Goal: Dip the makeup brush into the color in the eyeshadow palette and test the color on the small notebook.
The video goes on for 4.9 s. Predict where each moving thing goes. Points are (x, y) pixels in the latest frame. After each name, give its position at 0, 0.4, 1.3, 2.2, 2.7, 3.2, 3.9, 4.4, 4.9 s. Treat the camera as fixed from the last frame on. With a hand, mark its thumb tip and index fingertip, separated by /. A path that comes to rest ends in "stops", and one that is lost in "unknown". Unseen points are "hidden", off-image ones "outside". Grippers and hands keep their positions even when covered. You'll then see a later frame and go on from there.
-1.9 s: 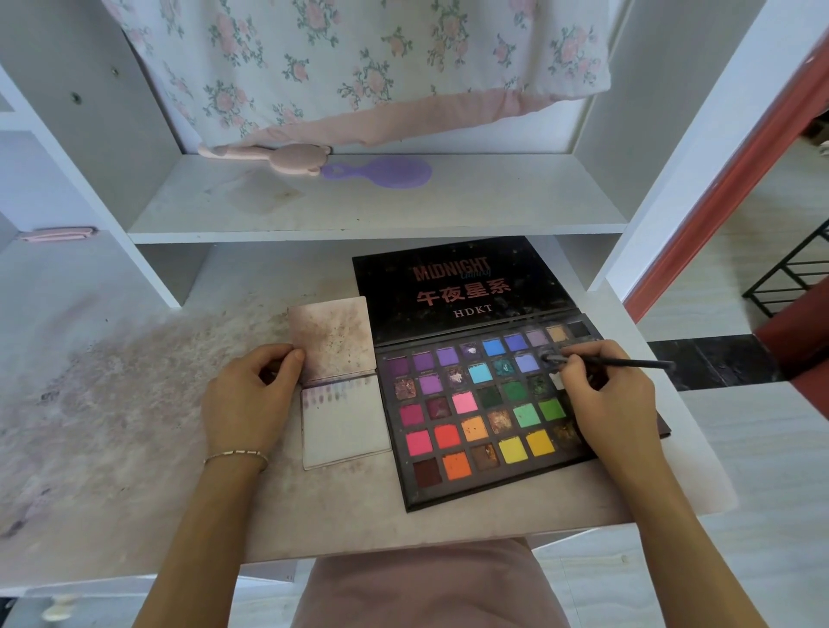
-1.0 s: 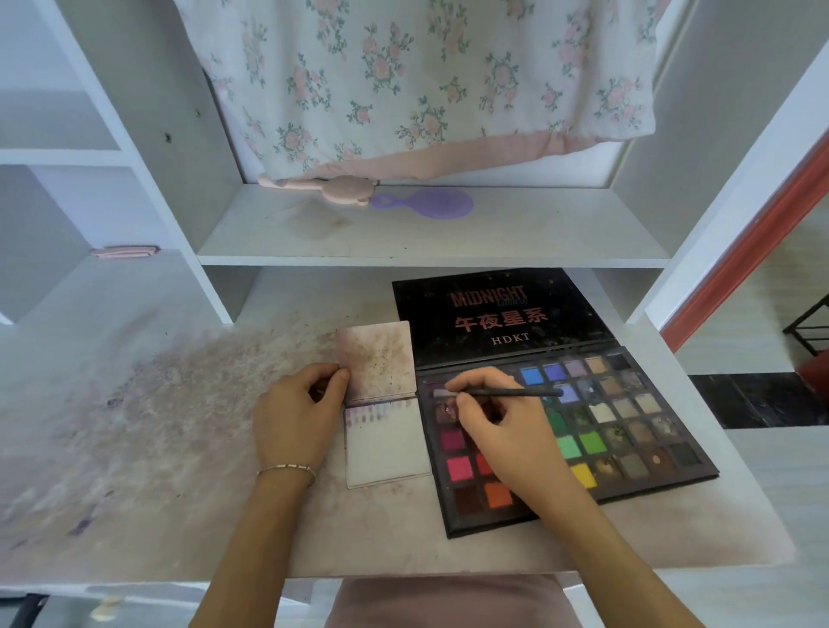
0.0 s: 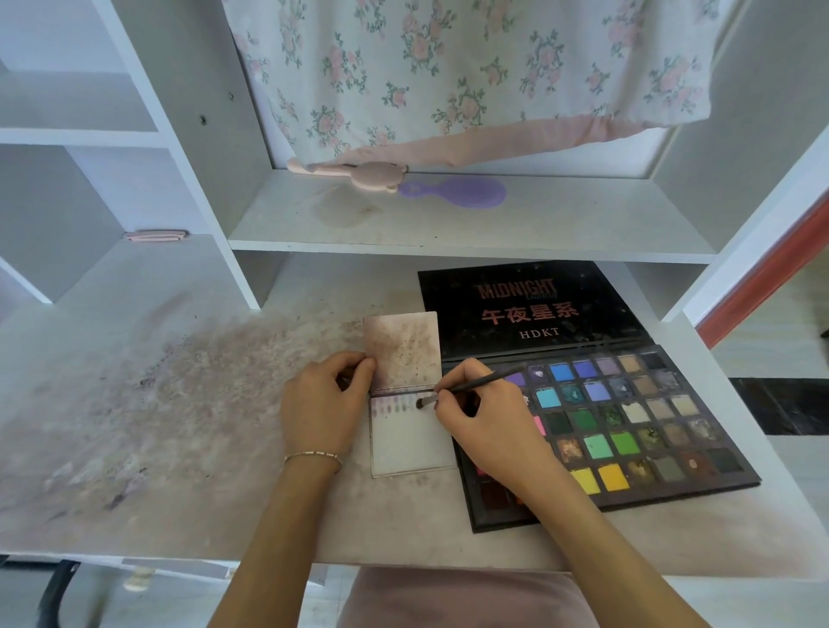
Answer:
black makeup brush: (473, 383) (472, 384) (472, 383) (480, 389) (475, 392) (473, 391) (648, 392) (727, 397) (728, 398)
right hand: (432, 391)/(434, 394) (432, 392)/(435, 395) (433, 392)/(435, 395) (439, 396)/(431, 399) (436, 399)/(430, 401) (434, 398)/(430, 400) (589, 372)/(581, 373) (681, 383)/(679, 381) (678, 384)/(679, 383)

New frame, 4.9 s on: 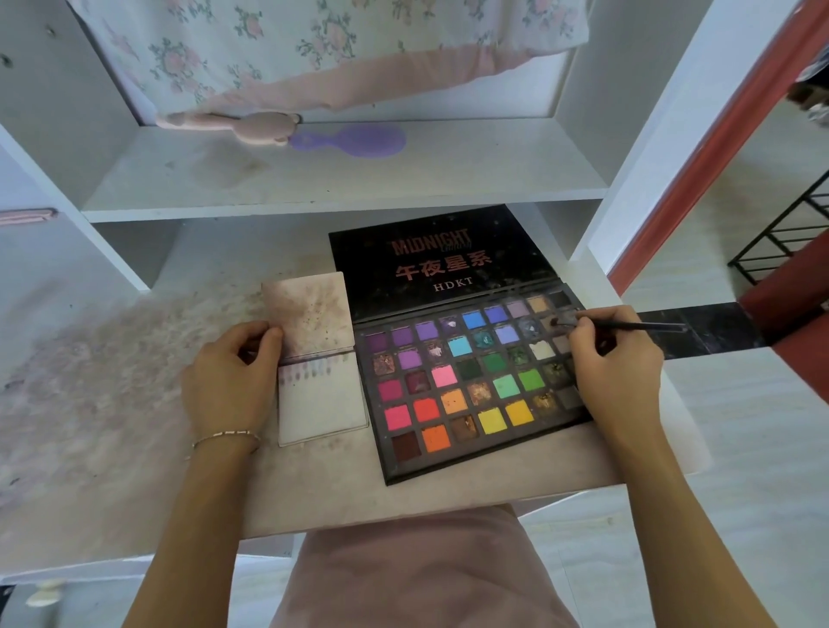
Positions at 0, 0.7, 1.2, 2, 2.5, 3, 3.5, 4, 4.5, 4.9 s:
black makeup brush: (619, 325) (607, 323) (410, 339) (387, 347) (386, 347) (387, 347) (386, 347) (442, 327) (603, 321) (634, 325)
right hand: (578, 318)/(578, 317) (564, 316)/(559, 312) (370, 345)/(369, 348) (352, 352)/(352, 354) (352, 352)/(352, 355) (354, 351)/(354, 354) (352, 352)/(352, 357) (401, 325)/(386, 320) (564, 312)/(562, 307) (601, 317)/(604, 313)

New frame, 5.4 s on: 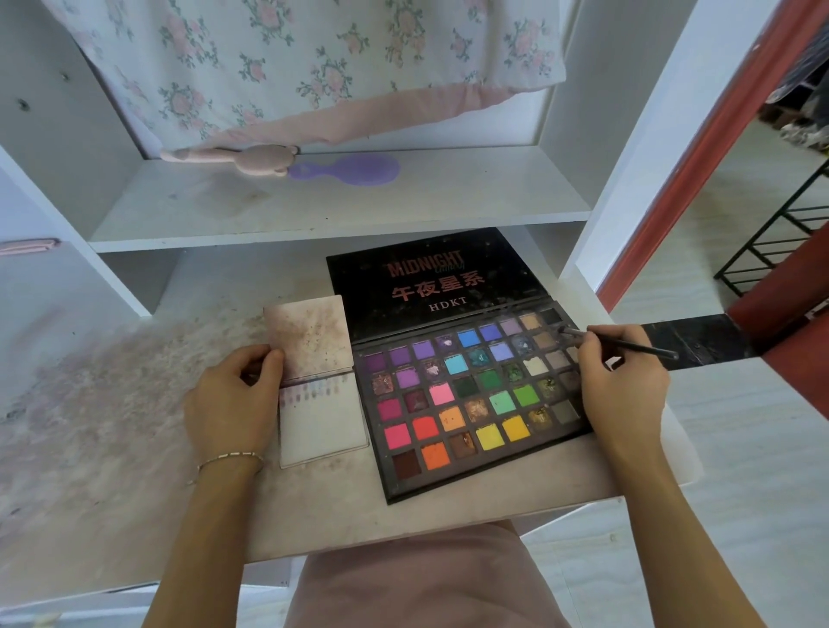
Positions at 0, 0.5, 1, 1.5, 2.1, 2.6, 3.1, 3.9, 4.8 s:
black makeup brush: (619, 343) (620, 344) (501, 351) (396, 365) (395, 366) (395, 366) (393, 369) (431, 350) (459, 388)
right hand: (587, 334)/(586, 330) (587, 335)/(588, 329) (458, 346)/(455, 348) (367, 367)/(363, 372) (365, 371)/(362, 375) (363, 371)/(359, 375) (362, 374)/(359, 379) (397, 347)/(374, 342) (411, 395)/(409, 402)

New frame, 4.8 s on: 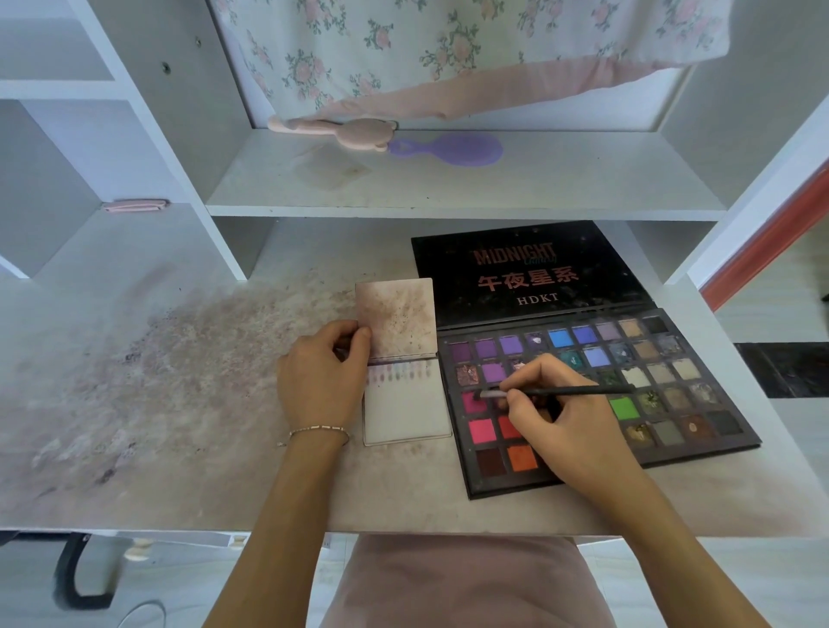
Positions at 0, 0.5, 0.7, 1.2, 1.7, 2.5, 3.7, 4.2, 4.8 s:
black makeup brush: (557, 391) (551, 400) (552, 397) (556, 391) (447, 361) (427, 377) (425, 376) (480, 348) (587, 360)
right hand: (500, 392)/(501, 398) (496, 401)/(495, 407) (498, 397)/(497, 405) (501, 390)/(497, 396) (411, 366)/(404, 366) (393, 387)/(388, 389) (394, 384)/(386, 386) (440, 346)/(416, 337) (535, 367)/(523, 377)

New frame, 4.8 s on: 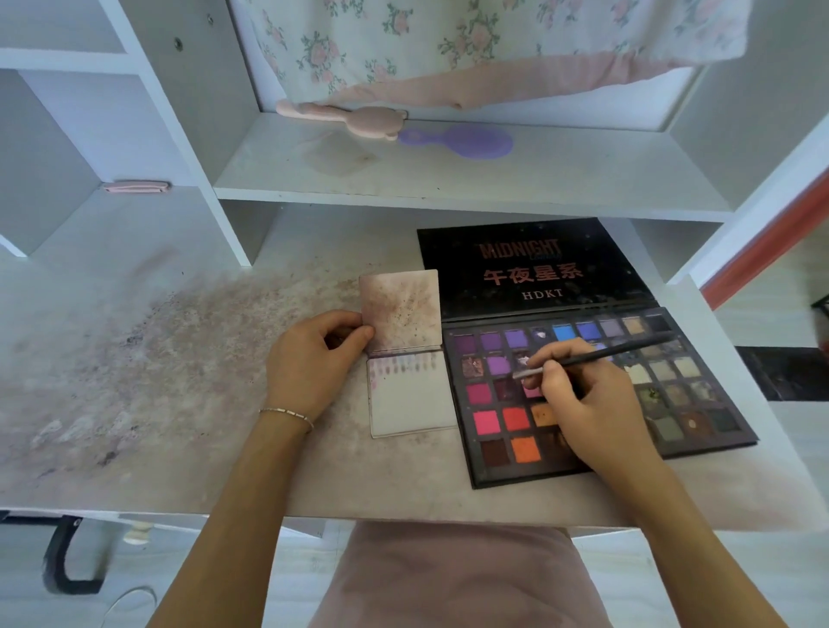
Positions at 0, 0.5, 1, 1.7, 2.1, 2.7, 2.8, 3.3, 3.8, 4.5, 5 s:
black makeup brush: (593, 355) (578, 366) (579, 365) (451, 354) (442, 357) (441, 359) (440, 359) (440, 360) (439, 358) (463, 346) (608, 342)
right hand: (541, 360)/(529, 370) (526, 376)/(522, 388) (525, 371)/(520, 384) (413, 364)/(407, 361) (406, 366)/(399, 364) (405, 368)/(400, 367) (406, 368)/(399, 367) (406, 369)/(399, 368) (406, 367)/(399, 366) (423, 349)/(410, 342) (548, 340)/(541, 340)

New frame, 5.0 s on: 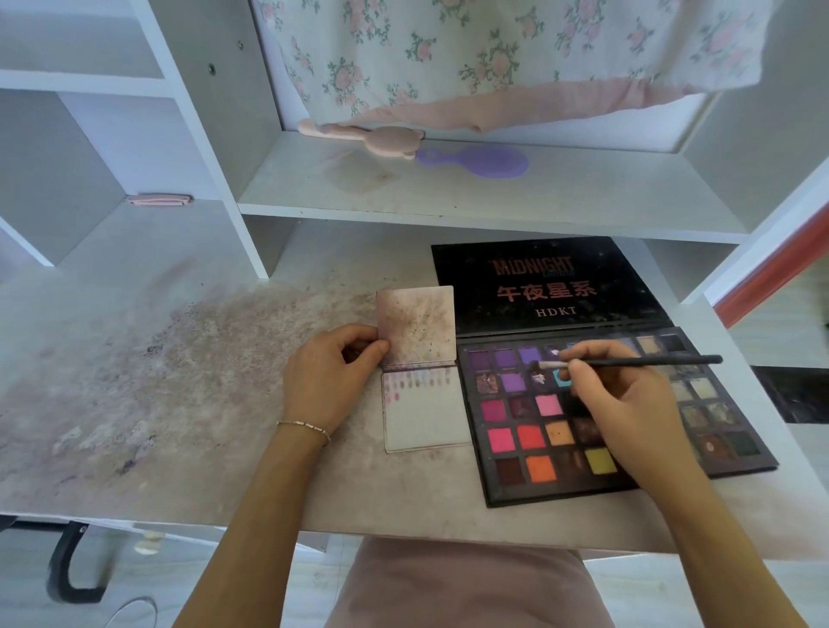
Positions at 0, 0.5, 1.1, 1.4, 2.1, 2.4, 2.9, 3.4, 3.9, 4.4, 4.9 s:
black makeup brush: (626, 363) (621, 356) (617, 363) (601, 357) (477, 368) (470, 373) (467, 374) (466, 374) (467, 373) (480, 371) (617, 361)
right hand: (564, 359)/(558, 359) (569, 370)/(571, 386) (563, 374)/(572, 391) (541, 365)/(547, 385) (440, 370)/(441, 376) (434, 377)/(436, 382) (432, 376)/(434, 381) (432, 375)/(433, 382) (432, 376)/(434, 382) (442, 370)/(441, 375) (562, 353)/(554, 351)

